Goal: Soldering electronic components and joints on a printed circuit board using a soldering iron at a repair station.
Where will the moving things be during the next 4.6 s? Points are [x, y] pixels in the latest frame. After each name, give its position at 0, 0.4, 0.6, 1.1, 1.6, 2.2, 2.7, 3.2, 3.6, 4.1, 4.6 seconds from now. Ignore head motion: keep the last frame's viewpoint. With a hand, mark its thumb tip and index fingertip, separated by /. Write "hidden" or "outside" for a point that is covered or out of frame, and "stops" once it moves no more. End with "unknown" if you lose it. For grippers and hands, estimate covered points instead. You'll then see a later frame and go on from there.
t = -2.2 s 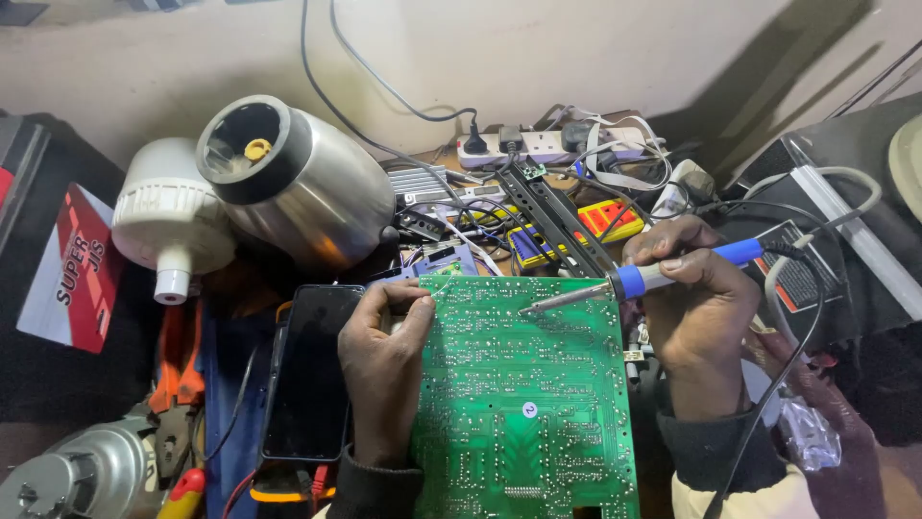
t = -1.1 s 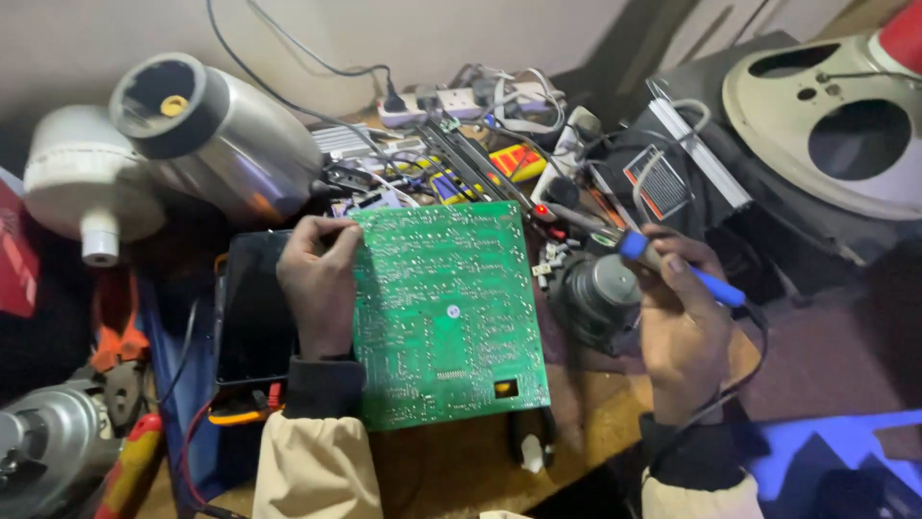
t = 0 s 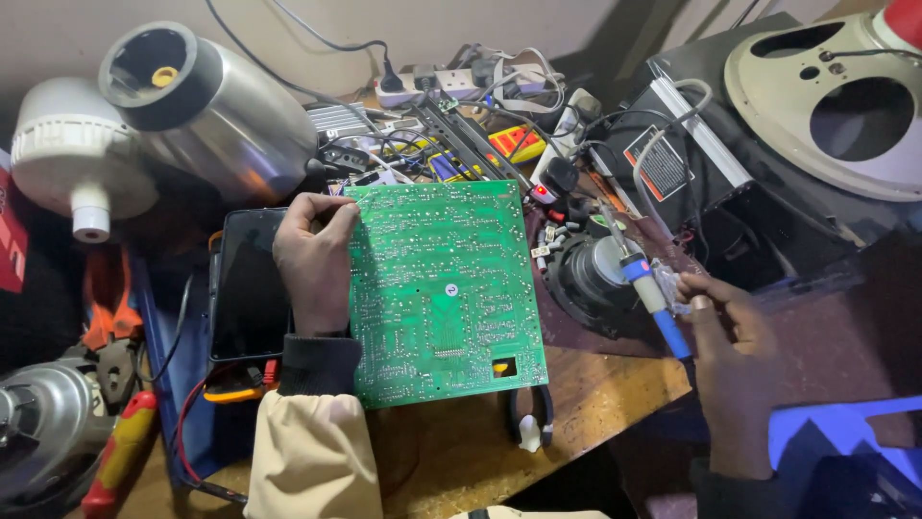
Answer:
left hand: [353, 208]/[352, 207] [350, 207]/[352, 205] [350, 206]/[352, 204] [353, 203]/[346, 191] [330, 202]/[332, 191] [350, 203]/[344, 182] stops
right hand: [701, 299]/[687, 278] [565, 304]/[536, 277] [521, 208]/[502, 169] [497, 186]/[495, 155] [495, 188]/[487, 161] [486, 195]/[481, 157] [487, 188]/[483, 158] [483, 195]/[481, 164] [478, 197]/[479, 168] [479, 195]/[479, 168] [485, 193]/[475, 186]

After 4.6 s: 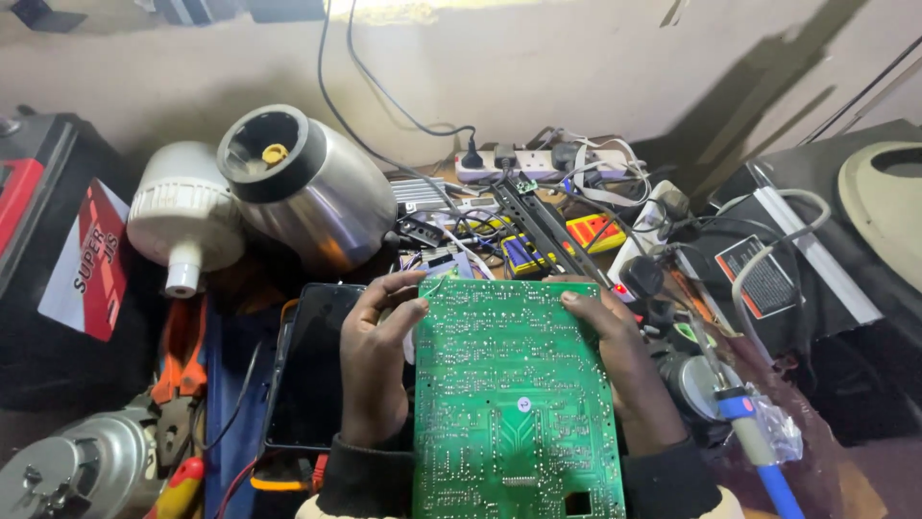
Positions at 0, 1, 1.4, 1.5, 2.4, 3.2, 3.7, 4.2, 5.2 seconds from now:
green printed circuit board: [514, 404] [518, 402] [515, 403] [517, 403] [517, 408] [510, 387] stops
blue-handled soldering iron: [742, 421] [742, 421] [742, 421] [743, 417] [604, 256] [592, 279] [630, 322] [619, 321] [620, 317]
left hand: [424, 302]/[428, 277] [441, 317]/[434, 281] [440, 318]/[433, 279] [445, 317]/[432, 281] [444, 317]/[431, 285] [440, 315]/[439, 291] stops
right hand: [568, 299]/[555, 285] [578, 285]/[570, 277] [688, 413]/[666, 392] [736, 428]/[728, 399] [607, 246]/[583, 230] [591, 315]/[595, 267] [658, 333]/[639, 315] [646, 325]/[624, 314] [645, 319]/[622, 308]

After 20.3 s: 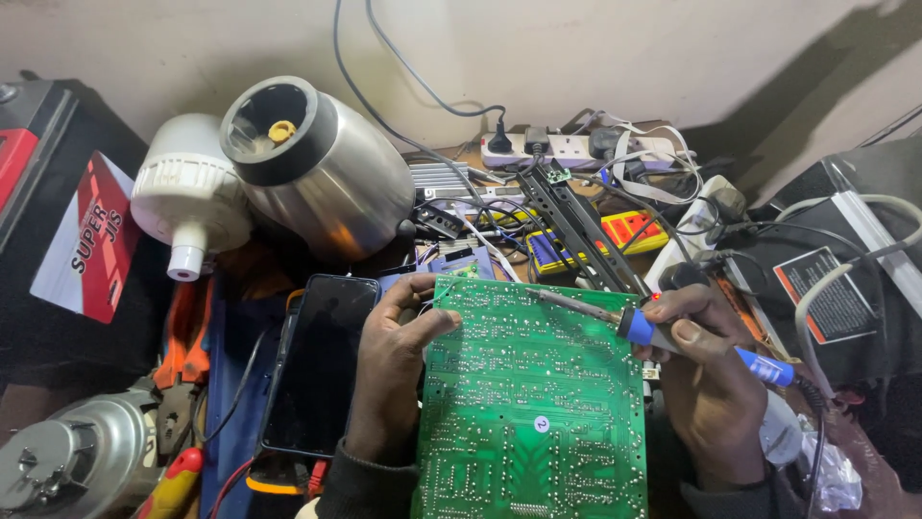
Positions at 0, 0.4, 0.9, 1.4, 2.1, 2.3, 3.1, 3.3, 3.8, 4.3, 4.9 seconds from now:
blue-handled soldering iron: [654, 332] [671, 320] [660, 304] [659, 331] [648, 328] [653, 284] [634, 298] stops
thin solder wire: [444, 293] hidden hidden hidden hidden hidden [486, 286] stops
left hand: [456, 319]/[457, 288] [456, 316]/[444, 268] [443, 307]/[448, 299] [486, 323]/[480, 336] [477, 304]/[477, 303] [461, 295]/[469, 292] [474, 308]/[477, 309] [477, 307]/[477, 309] [479, 305]/[480, 310] [473, 308]/[475, 310] [466, 312]/[468, 306]
right hand: [684, 334]/[656, 322] [699, 320]/[676, 304] [686, 312]/[657, 277] [681, 334]/[649, 312] [669, 330]/[639, 305] [671, 278]/[651, 263] [658, 283]/[630, 282] [655, 284]/[630, 279] [654, 284]/[627, 279] [654, 287]/[626, 283] [662, 284]/[636, 282]

